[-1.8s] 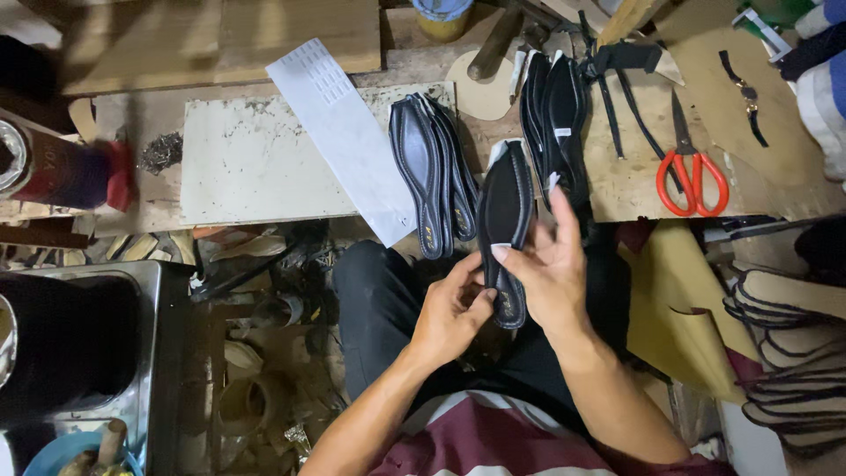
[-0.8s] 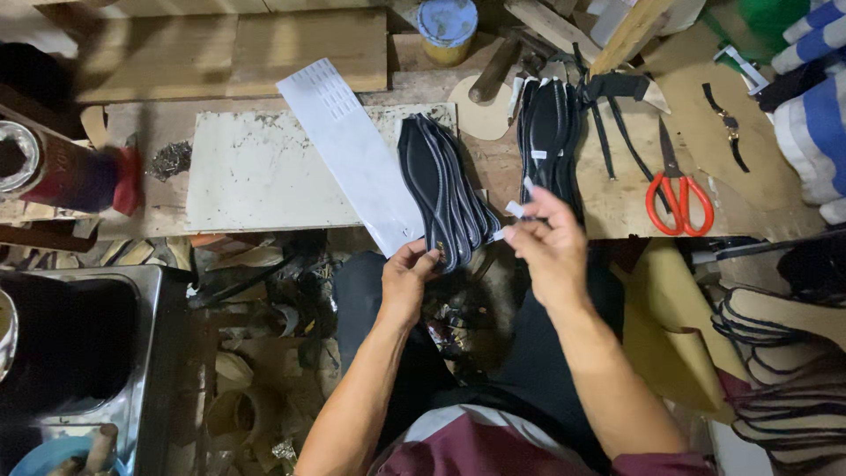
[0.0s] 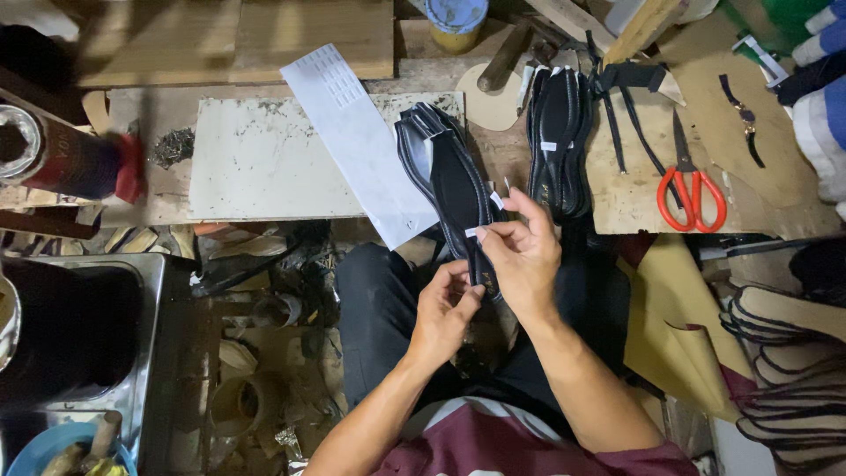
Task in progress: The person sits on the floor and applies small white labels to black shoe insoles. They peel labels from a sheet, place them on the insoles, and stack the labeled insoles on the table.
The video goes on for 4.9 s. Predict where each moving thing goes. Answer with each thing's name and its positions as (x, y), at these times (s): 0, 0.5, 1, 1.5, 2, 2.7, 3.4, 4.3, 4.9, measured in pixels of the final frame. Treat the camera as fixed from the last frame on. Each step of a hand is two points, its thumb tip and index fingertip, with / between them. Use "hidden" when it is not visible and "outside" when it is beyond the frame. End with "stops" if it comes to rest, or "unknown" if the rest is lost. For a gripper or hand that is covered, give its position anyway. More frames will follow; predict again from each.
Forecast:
black insole: (465, 212) (466, 212) (544, 149) (534, 136) (534, 136) (534, 136) hidden hidden hidden
black insole: hidden hidden (436, 182) (449, 190) (475, 215) (487, 218) (534, 135) stops
black insole: hidden hidden hidden hidden (430, 149) (430, 149) (452, 161) (463, 259) (469, 258)
left hand: (482, 290)/(477, 268) (483, 294)/(480, 269) (454, 263)/(435, 240) (464, 255)/(464, 234) (480, 291)/(483, 268) (484, 296)/(488, 267) (467, 293)/(464, 263) (472, 290)/(471, 256) (478, 294)/(478, 262)
right hand: (482, 233)/(513, 192) (481, 236)/(509, 197) (549, 169)/(600, 121) (511, 219)/(529, 179) (491, 227)/(512, 182) (493, 229)/(518, 177) (460, 227)/(460, 183) (482, 276)/(481, 270) (477, 273)/(487, 264)

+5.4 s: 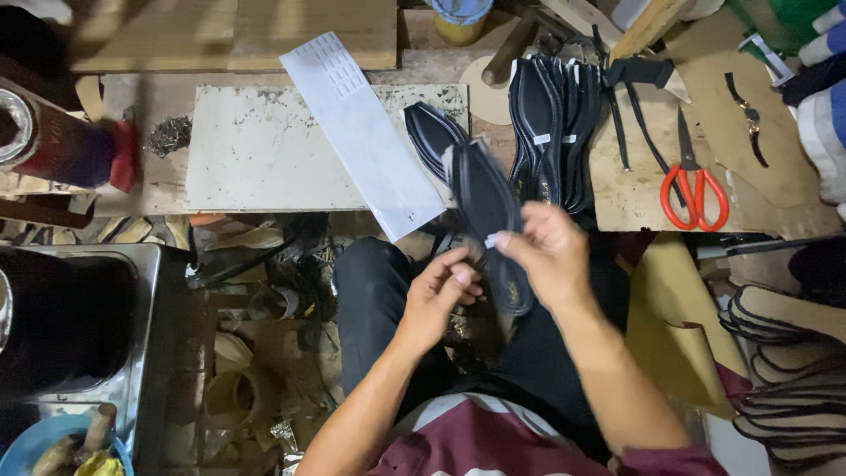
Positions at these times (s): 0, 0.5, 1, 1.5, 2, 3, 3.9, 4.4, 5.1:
white label sheet: (361, 135) (361, 134) (393, 225) (422, 285) (459, 309) (466, 300) (476, 306) (471, 310) (321, 124)
black insole: (493, 225) (525, 134) stops
left hand: (461, 276)/(464, 255) (388, 229)/(396, 228) (420, 286)/(428, 263) (403, 242)/(416, 241) (469, 307)/(481, 291) (469, 295)/(478, 270) (477, 302)/(483, 281) (471, 308)/(480, 282) (237, 97)/(160, 79)
right hand: (501, 237)/(518, 208) (485, 224)/(496, 185) (463, 286)/(470, 247) (489, 304)/(497, 275) (480, 285)/(484, 272) (467, 320)/(464, 298) (496, 288)/(503, 277) (474, 310)/(467, 283) (457, 219)/(444, 169)

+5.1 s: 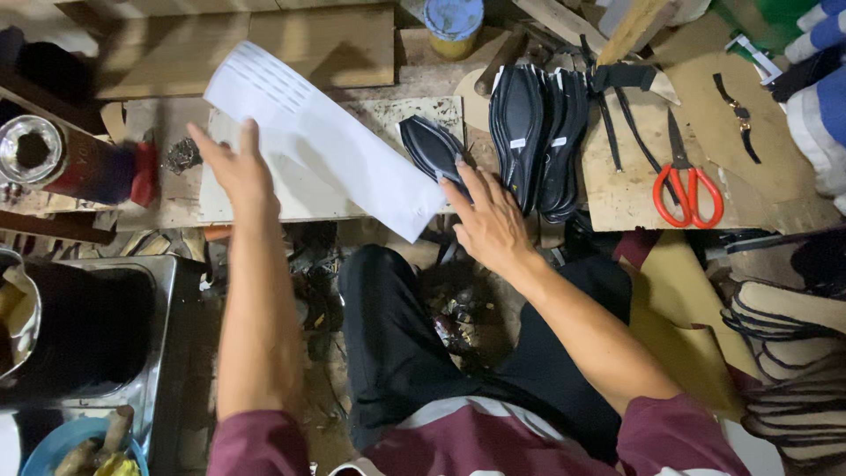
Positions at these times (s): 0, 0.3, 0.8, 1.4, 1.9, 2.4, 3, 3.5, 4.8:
white label sheet: (328, 141) (356, 174) stops
black insole: (447, 164) (453, 162) (456, 239) (479, 240) (482, 241) (483, 244) (493, 151) (493, 151) hidden
black insole: hidden hidden hidden (454, 250) (456, 249) (455, 252) (455, 256) (466, 254) (486, 160)
left hand: (251, 119)/(181, 106) (428, 262)/(430, 247) (460, 281)/(462, 249) (481, 293)/(471, 250) (487, 294)/(479, 253) (485, 295)/(478, 260) (461, 285)/(460, 254) (476, 291)/(467, 250) (477, 289)/(478, 254)
right hand: (461, 228)/(448, 180) (472, 215)/(462, 161) (491, 272)/(509, 230) (498, 260)/(515, 234) (503, 262)/(520, 240) (494, 261)/(521, 224) (525, 183)/(544, 162) (482, 271)/(483, 263) (482, 264)/(495, 242)

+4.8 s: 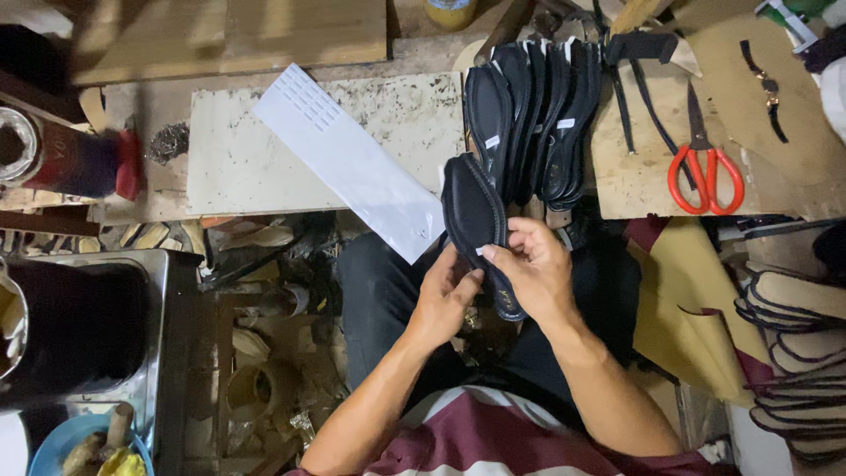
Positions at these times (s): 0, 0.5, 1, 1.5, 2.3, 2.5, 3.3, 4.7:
black insole: (482, 237) (487, 138) hidden hidden hidden hidden hidden hidden
stack of black insoles: (539, 124) (541, 116) (537, 119) (533, 114) (555, 120) (563, 104) (537, 152) (571, 190)
left hand: (481, 273)/(481, 236) (493, 182)/(474, 149) (509, 178)/(486, 148) (532, 176)/(503, 137) (543, 173)/(484, 89) (539, 163)/(506, 101) (561, 160)/(486, 85) (565, 224)/(551, 121)
right hand: (486, 248)/(500, 224) (556, 122)/(600, 95) (546, 134)/(590, 86) (535, 139)/(567, 94) (531, 162)/(574, 109) (532, 171)/(572, 121) (538, 181)/(584, 152) (585, 235)/(601, 209)

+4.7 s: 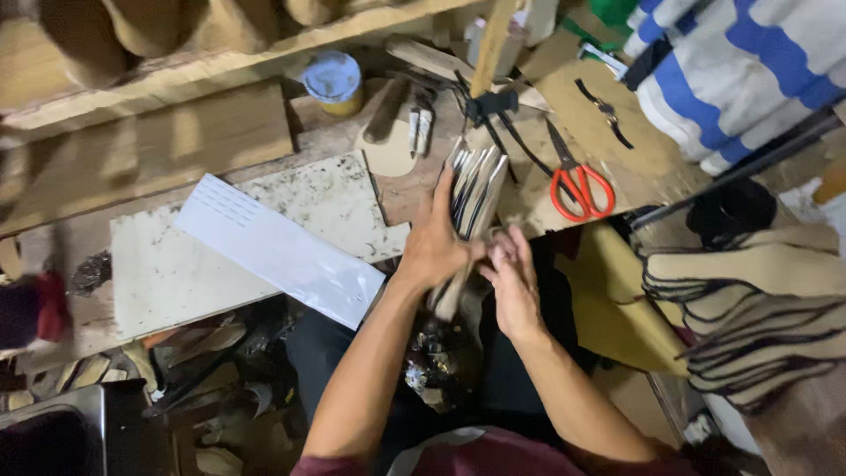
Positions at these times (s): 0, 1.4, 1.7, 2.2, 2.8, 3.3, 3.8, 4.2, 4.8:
stack of black insoles: (469, 222) outside outside outside outside outside stops
stack of beige-backed insoles: (767, 350) (767, 350) (767, 350) (767, 350) (767, 350) (767, 350) (770, 371) (768, 361) (839, 407)
left hand: (478, 250)/(442, 170) (393, 238)/(385, 214) (394, 245)/(390, 224) (410, 248)/(407, 229) (407, 251)/(409, 237) (402, 253)/(404, 238) (411, 252)/(411, 236) (421, 253)/(421, 233) (425, 249)/(424, 231)
right hand: (501, 254)/(511, 229) outside outside outside outside outside (742, 340)/outside (742, 334)/outside (773, 381)/outside

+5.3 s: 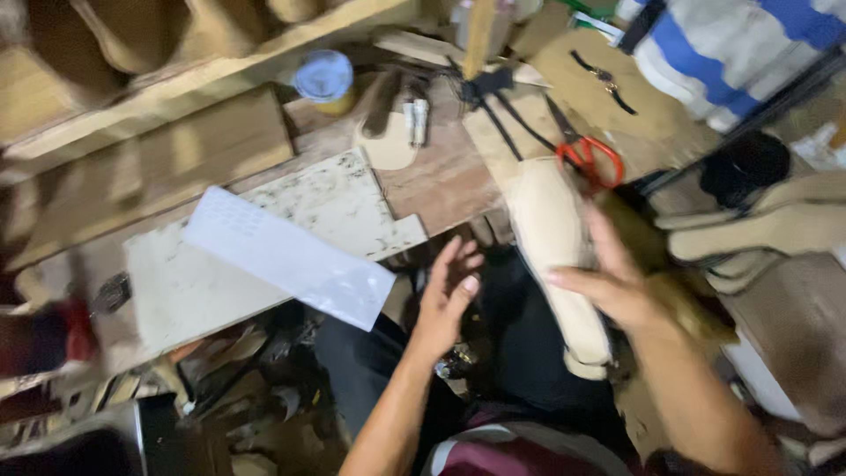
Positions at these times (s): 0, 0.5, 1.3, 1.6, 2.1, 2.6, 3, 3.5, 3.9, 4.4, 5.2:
white label sheet: (290, 257) (290, 257) (290, 257) (290, 257) (325, 275) (352, 308) (384, 313) (391, 324) (394, 324) (399, 335) (401, 330)
stack of beige-backed insoles: (560, 262) (411, 176) (396, 181) (386, 182) stops
left hand: (473, 280)/(458, 239) (434, 224)/(407, 198) (389, 281)/(395, 263) (353, 306)/(339, 300) (399, 329)/(396, 308) (319, 278)/(343, 265) (397, 297)/(417, 305) (408, 304)/(423, 328) (405, 301)/(424, 325) (423, 313)/(440, 318) (415, 302)/(432, 320)
right hand: (550, 277)/(575, 197) (415, 189)/(435, 137) (415, 208)/(421, 156) (408, 218)/(409, 182) (412, 299)/(412, 264) (454, 350)/(444, 320) (428, 299)/(420, 282) (430, 315)/(420, 301) (436, 323)/(429, 320) (441, 309)/(430, 287) (436, 312)/(417, 300)

